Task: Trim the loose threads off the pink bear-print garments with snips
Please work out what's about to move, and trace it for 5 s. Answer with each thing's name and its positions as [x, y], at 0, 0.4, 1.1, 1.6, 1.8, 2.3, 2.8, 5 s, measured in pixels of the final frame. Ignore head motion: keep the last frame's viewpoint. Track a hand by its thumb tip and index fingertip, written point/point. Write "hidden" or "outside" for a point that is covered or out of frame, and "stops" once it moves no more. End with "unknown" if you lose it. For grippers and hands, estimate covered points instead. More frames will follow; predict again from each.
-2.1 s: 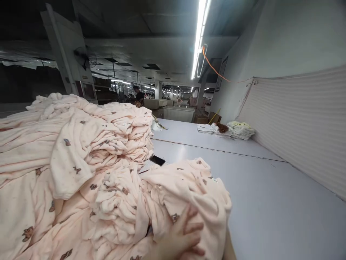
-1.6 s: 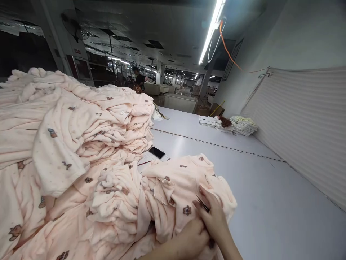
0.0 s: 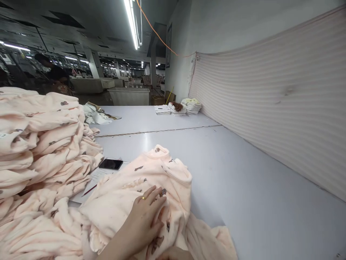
black thread snips: hidden [175, 235] [174, 216] [168, 188] [179, 180] [174, 208] [205, 202] [173, 197]
pink bear-print garment: [149, 202] [151, 205] [145, 208] [145, 202] [149, 197] [149, 191] [146, 183] [142, 191]
left hand: [156, 216]/[167, 201] [152, 193]/[153, 200] [140, 205]/[144, 207] [136, 257]/[141, 247] [148, 200]/[152, 195] [145, 216]/[153, 207] [178, 207]/[183, 198] [158, 186]/[158, 196]

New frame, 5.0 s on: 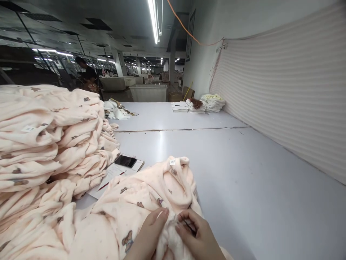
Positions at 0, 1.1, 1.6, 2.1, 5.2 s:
black thread snips: [190, 227] [192, 220] [196, 225] [192, 217] [190, 196]
pink bear-print garment: [151, 209] [151, 205] [150, 206] [150, 205] [154, 220]
left hand: [171, 208]/[170, 220] [172, 214]/[171, 223] [175, 228]/[176, 234] unknown
right hand: [178, 224]/[178, 222] [183, 225]/[181, 214] [187, 220]/[180, 216] [179, 211]/[176, 200] [189, 196]/[188, 188]

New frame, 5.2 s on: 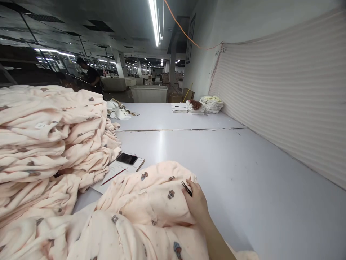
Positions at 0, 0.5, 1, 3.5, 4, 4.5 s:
black thread snips: [187, 189] [198, 254] [219, 240] hidden outside outside
pink bear-print garment: [154, 209] [153, 215] [159, 212] [164, 219] [208, 250] [197, 233]
right hand: [186, 189]/[186, 182] [183, 254]/[182, 255] [206, 231]/[203, 238] [208, 230]/[199, 216] outside outside

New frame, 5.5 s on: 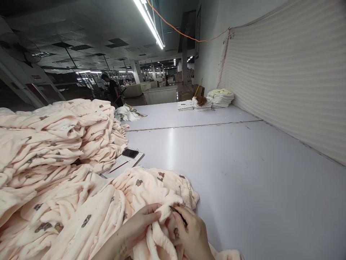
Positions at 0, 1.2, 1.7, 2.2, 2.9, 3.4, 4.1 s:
black thread snips: [180, 216] [185, 218] [176, 232] [180, 226] [191, 211] [188, 208] [185, 199]
pink bear-print garment: [154, 209] [156, 210] [156, 210] [156, 209] [157, 203] stops
left hand: [164, 212]/[169, 211] [138, 219]/[141, 216] [159, 208]/[159, 205] [146, 214]/[139, 206] [185, 218]/[183, 211] [176, 217]/[180, 208] [170, 201]/[174, 210]
right hand: [178, 213]/[173, 209] [179, 216]/[176, 212] [171, 233]/[167, 225] [178, 220]/[176, 219] [184, 211]/[184, 208] [185, 208]/[180, 205] [185, 200]/[183, 197]

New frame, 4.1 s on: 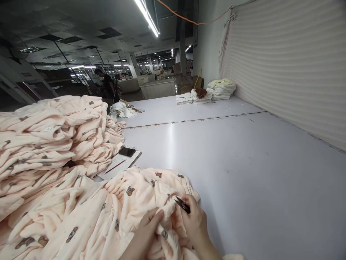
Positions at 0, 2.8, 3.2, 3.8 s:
black thread snips: [183, 205] [193, 183] [190, 195] [185, 192]
pink bear-print garment: [149, 209] [151, 204] [153, 192] [151, 194]
left hand: [165, 210]/[170, 220] [159, 208]/[163, 210] [178, 201]/[178, 188] [168, 196]/[168, 195]
right hand: [183, 206]/[181, 202] [189, 181]/[189, 181] [183, 196]/[183, 189] [181, 194]/[179, 188]

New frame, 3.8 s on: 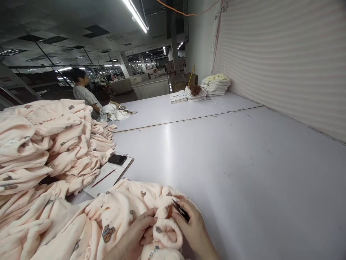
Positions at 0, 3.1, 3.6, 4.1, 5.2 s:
black thread snips: [181, 211] [194, 252] [181, 246] [192, 243] outside
pink bear-print garment: [138, 220] [140, 233] [140, 234] [138, 234] [132, 248]
right hand: [176, 215]/[174, 206] [189, 247]/[183, 252] [196, 254]/[183, 241] [194, 247]/[188, 248] outside

